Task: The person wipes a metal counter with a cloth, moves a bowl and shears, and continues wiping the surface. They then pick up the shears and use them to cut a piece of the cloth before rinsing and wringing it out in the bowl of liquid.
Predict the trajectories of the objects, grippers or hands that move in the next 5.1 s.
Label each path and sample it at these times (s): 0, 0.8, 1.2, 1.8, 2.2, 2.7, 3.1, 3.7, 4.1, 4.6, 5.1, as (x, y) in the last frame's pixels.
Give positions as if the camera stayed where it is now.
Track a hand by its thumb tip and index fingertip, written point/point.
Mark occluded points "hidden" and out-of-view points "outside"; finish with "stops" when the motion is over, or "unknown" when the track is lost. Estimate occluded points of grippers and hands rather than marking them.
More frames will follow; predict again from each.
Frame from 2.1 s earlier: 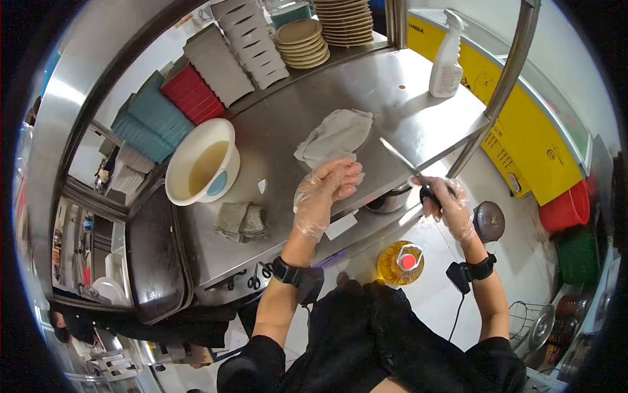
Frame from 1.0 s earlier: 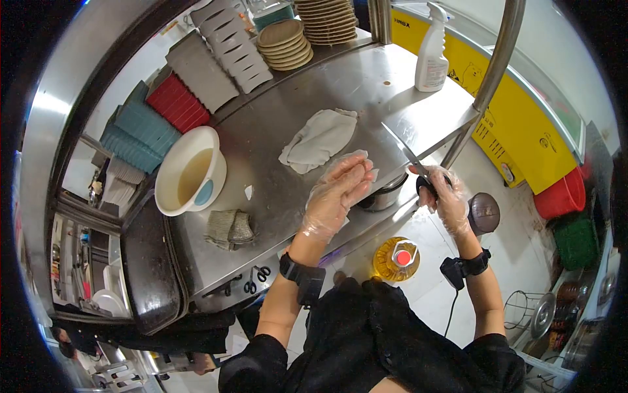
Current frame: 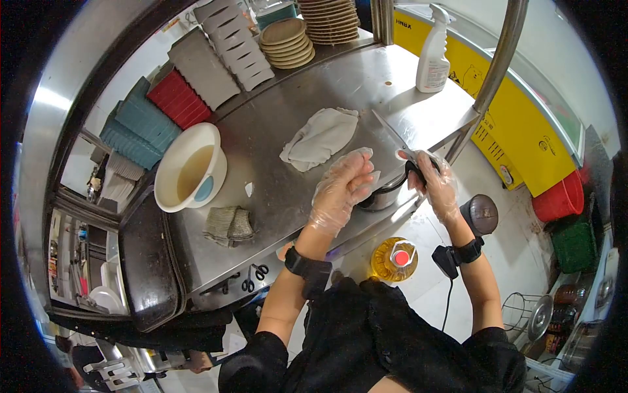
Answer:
black-handled shears: (405, 148) (416, 154) (410, 170) (411, 173) (425, 195) (423, 156) (406, 110) (408, 100) stops
white cloth: (319, 138) (319, 138) (319, 138) (319, 138) (319, 138) (332, 118) (356, 136) (371, 67) (390, 53) (399, 62) (364, 49)
left hand: (357, 158)/(366, 156) (357, 157)/(363, 153) (354, 145)/(346, 131) (412, 153)/(420, 146) (434, 168)/(419, 159) (373, 128)/(365, 109) (346, 154)/(365, 135) (370, 72)/(380, 65) (386, 57)/(394, 52) (393, 66)/(407, 65) (366, 53)/(369, 48)
right hand: (419, 154)/(402, 157) (426, 159)/(410, 160) (421, 179)/(408, 181) (422, 173)/(406, 175) (412, 188)/(406, 190) (429, 162)/(416, 161) (412, 116)/(404, 116) (406, 111)/(408, 107) (407, 113)/(411, 105) stops

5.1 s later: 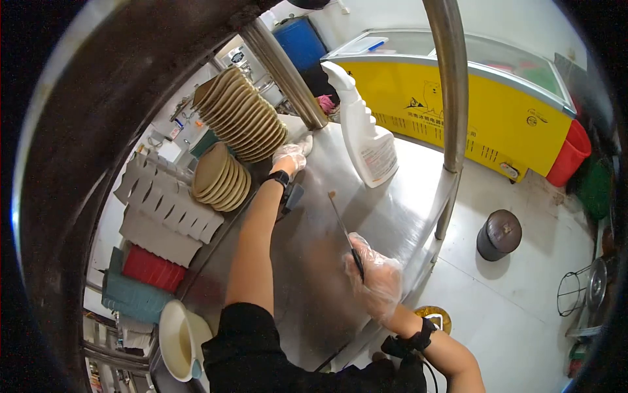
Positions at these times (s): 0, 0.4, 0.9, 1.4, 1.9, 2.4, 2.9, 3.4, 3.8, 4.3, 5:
black-handled shears: (349, 242) (346, 242) (342, 247) (339, 246) (337, 247) (292, 215) (286, 197) (285, 197) (282, 201) (278, 202) (276, 204)
white cloth: (296, 149) (260, 195) (249, 259) (262, 199) (260, 245) (238, 348) (238, 315) (233, 272) (237, 267) (230, 275) (239, 268)
left hand: (299, 156)/(301, 145) (261, 212)/(260, 204) (262, 277)/(261, 271) (272, 208)/(269, 203) (259, 256)/(265, 235) (266, 351)/(254, 326) (256, 316)/(255, 298) (249, 277)/(252, 274) (253, 275)/(251, 263) (255, 278)/(244, 260) (259, 279)/(248, 256)
right hand: (352, 257)/(354, 239) (347, 257)/(352, 242) (344, 260)/(347, 245) (342, 263)/(346, 248) (341, 262)/(345, 248) (310, 238)/(296, 229) (299, 215)/(295, 205) (305, 211)/(296, 206) (296, 218)/(287, 203) (294, 208)/(290, 200) (281, 208)/(279, 202)

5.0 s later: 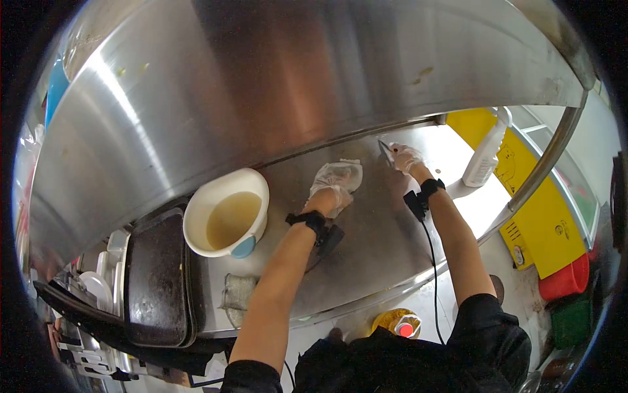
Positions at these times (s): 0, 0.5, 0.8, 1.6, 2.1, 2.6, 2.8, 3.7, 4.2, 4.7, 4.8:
black-handled shears: (389, 151) (440, 179) (448, 189) (443, 197) (448, 194) (444, 196) (438, 199) (453, 208) (447, 218) stops
white cloth: (339, 178) (367, 206) (395, 186) (286, 178) (402, 208) (321, 200) (310, 229) (248, 281) stops
grey-green rag: (238, 297) (238, 297) (238, 297) (238, 297) (238, 297) (238, 297) (238, 297) (240, 294) (301, 274) (218, 208) (221, 227)
left hand: (345, 197)/(343, 174) (367, 217)/(373, 208) (395, 197)/(397, 188) (302, 184)/(298, 193) (394, 219)/(400, 212) (323, 215)/(329, 201) (313, 246)/(323, 230) (249, 313)/(240, 294) (289, 296)/(282, 275) (225, 294)/(220, 283) (225, 295)/(221, 285)
right hand: (392, 157)/(391, 151) (441, 179)/(444, 183) (449, 212)/(455, 189) (451, 203)/(446, 199) (453, 203)/(449, 197) (452, 203)/(447, 198) (444, 207)/(441, 201) (461, 210)/(471, 204) (302, 293)/(300, 266) (218, 219)/(220, 191) (220, 227)/(218, 200)

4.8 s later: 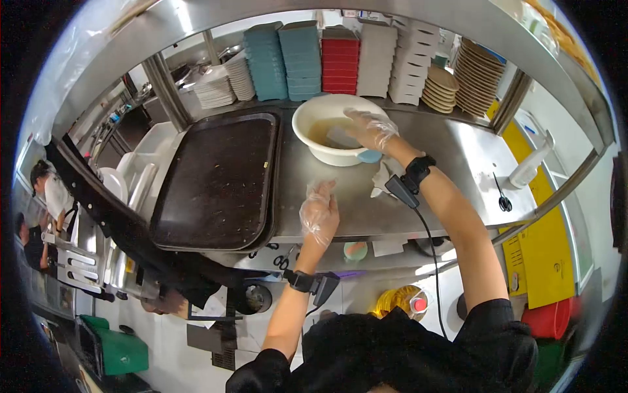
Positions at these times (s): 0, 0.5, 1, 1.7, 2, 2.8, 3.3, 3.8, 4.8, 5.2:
grey-green rag: (341, 135) (339, 138) (348, 136) (347, 122) (349, 116) (343, 116) (347, 119) (352, 126) (452, 181) (464, 184)
left hand: (333, 196)/(334, 184) (337, 199)/(339, 192) (338, 200)/(342, 193) (333, 123)/(314, 108) (341, 96)/(347, 100) (344, 123)/(346, 112) (353, 115)/(342, 117) (353, 112)/(347, 106) (460, 167)/(457, 154) (467, 204)/(473, 183)
right hand: (346, 132)/(347, 111) (346, 153)/(344, 145) (346, 129)/(347, 112) (353, 118)/(347, 111) (350, 118)/(345, 109) (357, 122)/(356, 113) (350, 126)/(348, 117) (347, 131)/(345, 125) (459, 179)/(456, 168) (492, 192)/(492, 184)

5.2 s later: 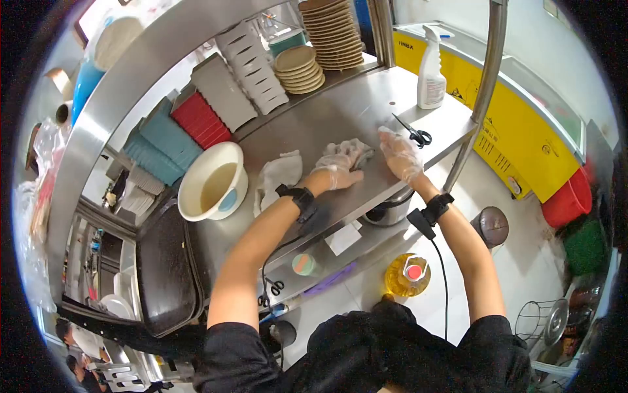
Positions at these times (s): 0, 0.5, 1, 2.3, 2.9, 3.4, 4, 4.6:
grey-green rag: (348, 154) (317, 133) (357, 93) (347, 127) (292, 124) (337, 176) (321, 192) (325, 178)
left hand: (361, 174)/(360, 145) (320, 141)/(324, 123) (360, 95)/(365, 88) (335, 133)/(356, 119) (292, 132)/(294, 126) (328, 190)/(340, 166) (304, 222)/(303, 198) (270, 231)/(267, 219)
right hand: (384, 142)/(382, 132) (384, 146)/(379, 135) (387, 147)/(382, 135) (380, 147)/(378, 140) (377, 146)/(380, 146) (382, 147)/(378, 140) (333, 201)/(323, 181) (334, 192)/(325, 178)

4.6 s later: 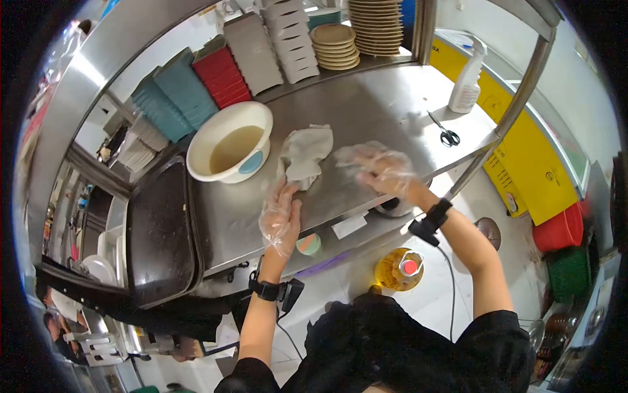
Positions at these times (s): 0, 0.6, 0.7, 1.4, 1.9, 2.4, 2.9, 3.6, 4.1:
black-handled shears: (444, 131) (444, 131) (444, 131) (444, 131) (444, 131) (444, 131) (442, 128) (458, 136) (469, 127)
white cloth: (304, 154) (297, 157) (302, 153) (226, 168) (180, 218) (202, 194) (343, 135) (428, 159) (364, 106)
grey-green rag: (355, 157) (348, 166) (366, 156) (256, 220) (372, 149) (250, 201) (257, 201) stops
left hand: (294, 202)/(294, 188) (318, 168)/(306, 146) (310, 157)/(305, 141) (221, 207)/(203, 184) (184, 242)/(167, 225) (204, 228)/(189, 203) (333, 152)/(331, 127) (414, 175)/(438, 168) (367, 117)/(373, 108)
right hand: (365, 172)/(356, 157) (352, 181)/(341, 169) (373, 170)/(364, 158) (259, 243)/(247, 229) (382, 160)/(362, 151) (252, 214)/(243, 205) (440, 133)/(443, 125) (469, 146)/(472, 137) (472, 134)/(473, 127)

